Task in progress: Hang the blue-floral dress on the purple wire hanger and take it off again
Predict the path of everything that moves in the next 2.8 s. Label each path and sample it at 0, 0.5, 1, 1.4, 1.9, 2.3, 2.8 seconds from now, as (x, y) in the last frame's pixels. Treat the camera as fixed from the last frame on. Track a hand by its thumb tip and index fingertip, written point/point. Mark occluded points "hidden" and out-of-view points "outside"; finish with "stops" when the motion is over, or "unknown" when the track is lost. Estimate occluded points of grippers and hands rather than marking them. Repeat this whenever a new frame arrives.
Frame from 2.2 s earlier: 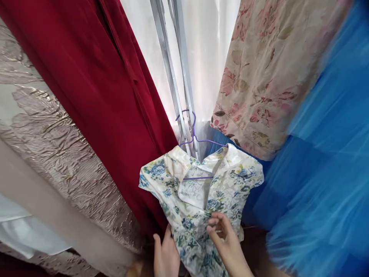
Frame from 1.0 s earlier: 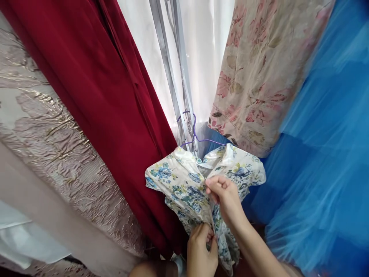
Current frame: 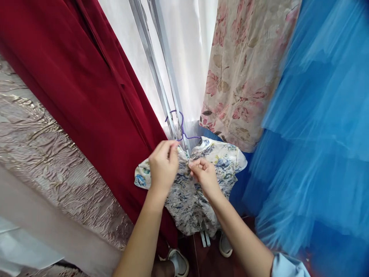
blue-floral dress: (193, 187) (194, 189) (224, 209) (203, 238) (267, 229) (202, 224) (181, 208)
left hand: (175, 145)/(178, 146) (131, 180)/(136, 180) (200, 197)/(205, 200) (198, 208)/(204, 207) (201, 263)/(201, 250) (146, 214)/(150, 223) (136, 179)/(145, 179)
right hand: (189, 164)/(193, 170) (199, 202)/(203, 211) (211, 237)/(212, 238) (203, 246)/(202, 244) (274, 179)/(257, 170) (211, 165)/(207, 151) (207, 170)/(201, 169)

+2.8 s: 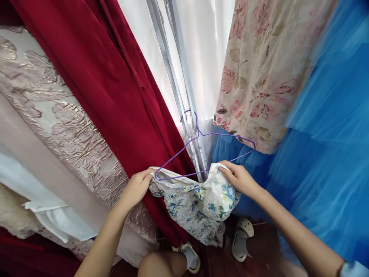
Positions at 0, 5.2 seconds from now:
blue-floral dress: (195, 204) (186, 202)
right hand: (221, 169)/(215, 168) (206, 212)/(209, 213)

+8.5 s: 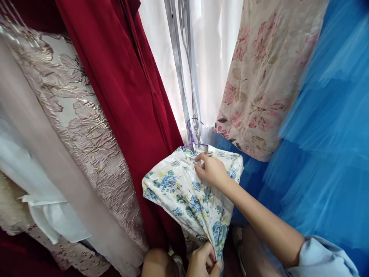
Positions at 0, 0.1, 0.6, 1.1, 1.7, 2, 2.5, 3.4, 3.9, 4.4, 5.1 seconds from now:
blue-floral dress: (195, 197) (195, 196) (197, 191) (204, 195) (205, 200) (203, 203) (196, 188) (204, 237) (210, 232) (217, 228) (176, 218)
left hand: (219, 268)/(214, 265) (218, 267)/(214, 263) (198, 210)/(203, 207) (204, 163)/(206, 165) (206, 160)/(208, 163) (208, 161)/(210, 164) (139, 151)/(140, 150) (191, 221)/(195, 223) unknown
right hand: (198, 165)/(197, 161) (198, 165)/(198, 162) (206, 171)/(206, 169) (207, 167)/(214, 165) (206, 164)/(207, 168) (206, 165)/(211, 171) (204, 200)/(211, 205) (216, 260)/(210, 234) unknown

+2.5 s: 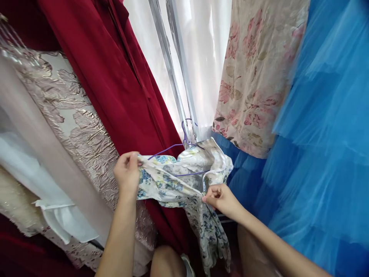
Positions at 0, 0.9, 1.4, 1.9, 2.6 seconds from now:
blue-floral dress: (193, 189) (202, 235) (208, 231) (214, 226) (174, 218)
left hand: (136, 155)/(138, 155) (189, 221)/(193, 222) unknown
right hand: (201, 200)/(209, 204) (215, 257)/(209, 233) unknown

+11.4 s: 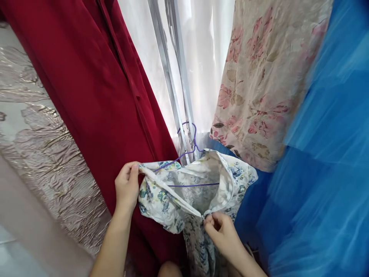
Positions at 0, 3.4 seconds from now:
blue-floral dress: (197, 202) (181, 251)
left hand: (139, 165)/(141, 167) (107, 222)/(111, 226)
right hand: (206, 223)/(211, 232) (213, 203)/(216, 207)

